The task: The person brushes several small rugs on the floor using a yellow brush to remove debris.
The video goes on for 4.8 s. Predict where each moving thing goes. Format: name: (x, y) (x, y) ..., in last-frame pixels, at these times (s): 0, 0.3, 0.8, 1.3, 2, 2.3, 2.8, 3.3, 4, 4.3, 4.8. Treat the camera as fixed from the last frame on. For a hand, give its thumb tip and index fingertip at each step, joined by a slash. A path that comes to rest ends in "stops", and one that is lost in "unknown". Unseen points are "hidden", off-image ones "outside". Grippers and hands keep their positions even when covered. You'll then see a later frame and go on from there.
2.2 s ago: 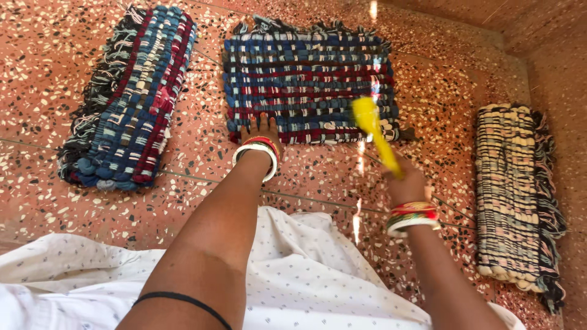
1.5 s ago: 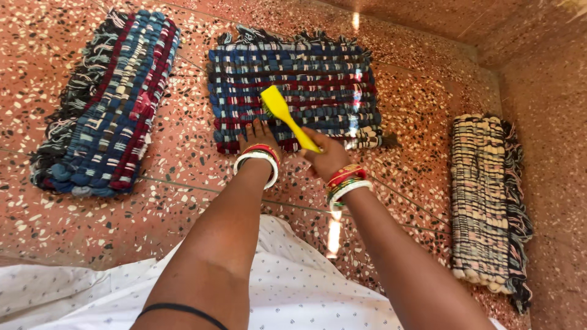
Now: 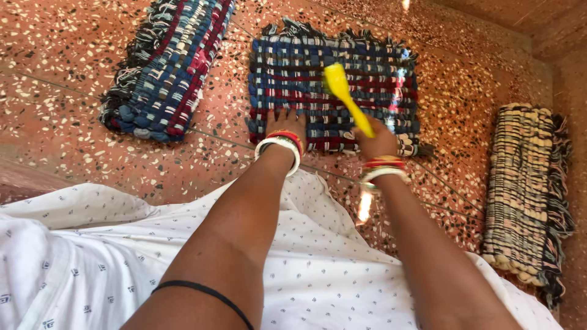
yellow brush: (349, 101) (421, 116) (394, 109) (351, 112) (401, 121) (424, 129) (432, 117) (393, 122) (420, 125) (416, 123) (363, 102)
blue and maroon checked woven rug: (332, 92) (328, 92) (329, 90) (330, 88) (338, 90) (338, 90) (337, 74) (336, 70) (350, 94) (341, 101) (353, 81)
left hand: (298, 137)/(301, 112) (302, 135)/(291, 107) (296, 128)/(291, 104) (299, 128)/(291, 103) (320, 142)/(317, 111) (329, 141)/(332, 113) (333, 123)/(333, 99) (316, 117)/(321, 94) (355, 126)/(351, 94) (320, 141)/(318, 108) (312, 126)/(303, 91)
right hand: (354, 128)/(365, 114) (417, 136)/(425, 130) (398, 138)/(407, 125) (361, 144)/(368, 123) (410, 151)/(417, 136) (428, 160)/(436, 148) (435, 145)/(444, 133) (404, 154)/(411, 137) (426, 154)/(436, 139) (423, 155)/(432, 139) (369, 129)/(379, 116)

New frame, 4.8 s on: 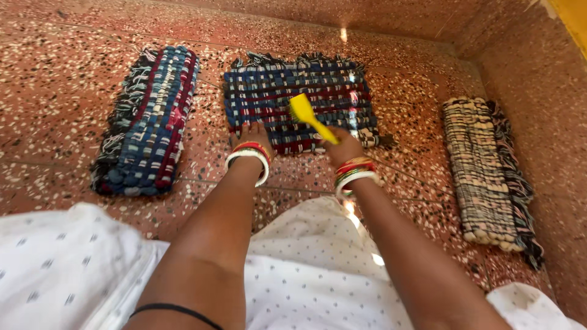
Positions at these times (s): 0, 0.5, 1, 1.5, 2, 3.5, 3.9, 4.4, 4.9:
yellow brush: (312, 120) (367, 129) (326, 138) (299, 144) (280, 138) (341, 126) (310, 105) (349, 111) (366, 109)
blue and maroon checked woven rug: (300, 105) (293, 103) (295, 107) (295, 103) (295, 102) (288, 110) (287, 109) (289, 119) (288, 122)
left hand: (274, 151)/(260, 122) (265, 158)/(252, 135) (266, 163)/(253, 141) (265, 161)/(253, 139) (262, 163)/(254, 139) (283, 156)/(261, 140) (294, 146)/(270, 116) (291, 160)/(274, 130) (285, 144)/(257, 112)
right hand: (323, 142)/(329, 129) (371, 150)/(379, 140) (340, 155)/(344, 141) (317, 172)/(319, 154) (299, 170)/(302, 151) (348, 152)/(356, 136) (319, 136)/(325, 117) (351, 137)/(360, 122) (362, 137)/(369, 122)

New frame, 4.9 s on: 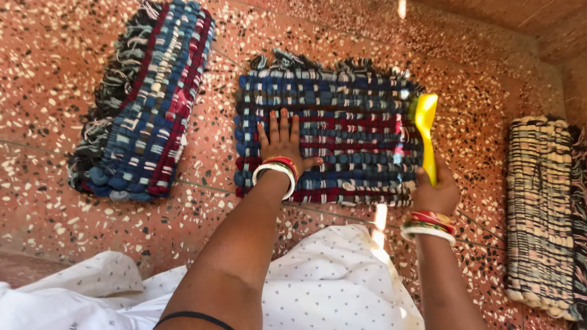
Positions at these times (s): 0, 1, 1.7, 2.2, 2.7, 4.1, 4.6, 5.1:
yellow brush: (427, 138) (331, 107) (397, 132) (340, 141) (331, 156) (364, 153) (427, 163) (437, 168)
blue and maroon checked woven rug: (327, 134) (329, 136) (333, 139) (330, 122) (333, 125) (335, 110) stops
left hand: (320, 161)/(292, 115) (319, 162)/(292, 117) (328, 179)/(295, 124) (327, 156)/(291, 112) (313, 169)/(287, 125) (308, 157)/(289, 122) stops
right hand: (414, 170)/(427, 153) (340, 142)/(350, 124) (401, 166)/(413, 152) (353, 184)/(360, 161) (349, 195)/(352, 173) (374, 196)/(380, 179) (424, 200)/(436, 182) (434, 203)/(445, 185)

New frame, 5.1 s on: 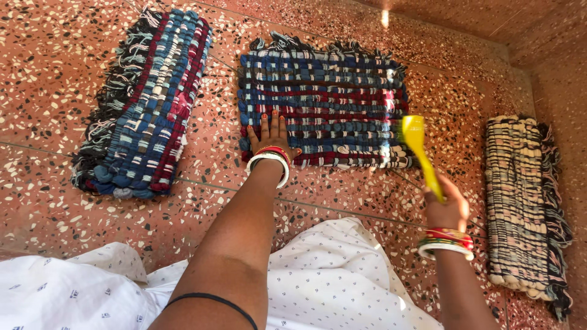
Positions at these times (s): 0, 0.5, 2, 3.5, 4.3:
yellow brush: (421, 156) (382, 147) (491, 120) (363, 138) (334, 138)
blue and maroon checked woven rug: (324, 105) (321, 109) (370, 22) (347, 95) (342, 91)
left hand: (300, 149)/(281, 117) (294, 158)/(274, 123) (311, 19)/(300, 18) (296, 168)/(301, 143) (287, 152)/(282, 124)
right hand: (420, 189)/(430, 172) (392, 183)/(399, 169) (476, 152)/(494, 138) (373, 176)/(382, 155) (353, 179)/(356, 155)

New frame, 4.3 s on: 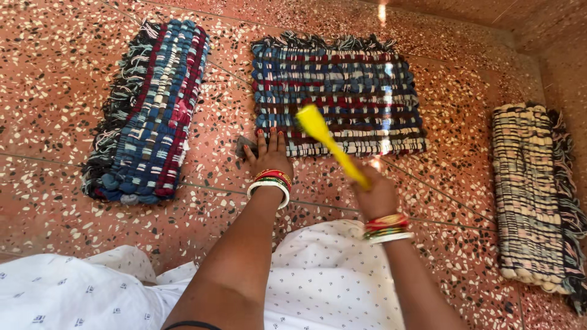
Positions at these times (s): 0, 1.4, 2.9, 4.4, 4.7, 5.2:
yellow brush: (330, 144) (366, 128) (411, 131) (261, 108) (366, 102) (300, 112)
blue and maroon checked woven rug: (336, 97) (330, 101) (320, 128) (326, 131) stops
left hand: (285, 160)/(279, 132) (306, 152)/(303, 148) (305, 171)/(272, 130) (297, 154)/(270, 113) (305, 158)/(269, 115) (304, 156)/(269, 115)
right hand: (351, 184)/(353, 160) (372, 158)/(381, 141) (408, 162)/(418, 146) (281, 139)/(283, 118) (371, 132)/(382, 118) (316, 142)/(325, 129)

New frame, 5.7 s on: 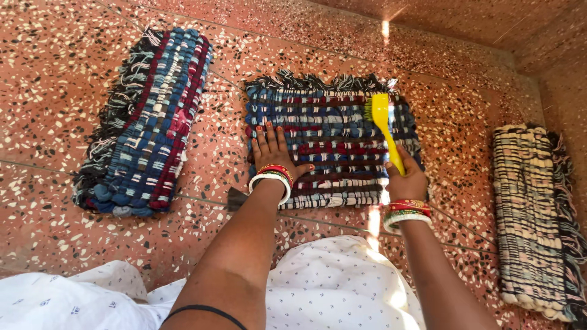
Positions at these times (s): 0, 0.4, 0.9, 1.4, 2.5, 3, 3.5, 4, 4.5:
yellow brush: (386, 133) (281, 129) (414, 144) (371, 140) (403, 150) (366, 153) (403, 153) (333, 146) (311, 155)
blue and maroon checked woven rug: (332, 144) (335, 134) (332, 134) (336, 124) (335, 118) (336, 116) (339, 113) (336, 103) (336, 103)
left hand: (311, 167)/(277, 126) (304, 167)/(278, 131) (309, 176)/(278, 131) (309, 167)/(273, 130) (308, 168)/(270, 132) (306, 169)/(269, 130) (297, 167)/(274, 130) (298, 158)/(271, 122) (297, 157)/(271, 123)
right hand: (386, 159)/(398, 142) (298, 164)/(301, 143) (406, 171)/(418, 157) (377, 169)/(386, 151) (403, 180)/(412, 166) (379, 185)/(387, 172) (403, 182)/(413, 166) (351, 183)/(354, 163) (338, 195)/(342, 174)

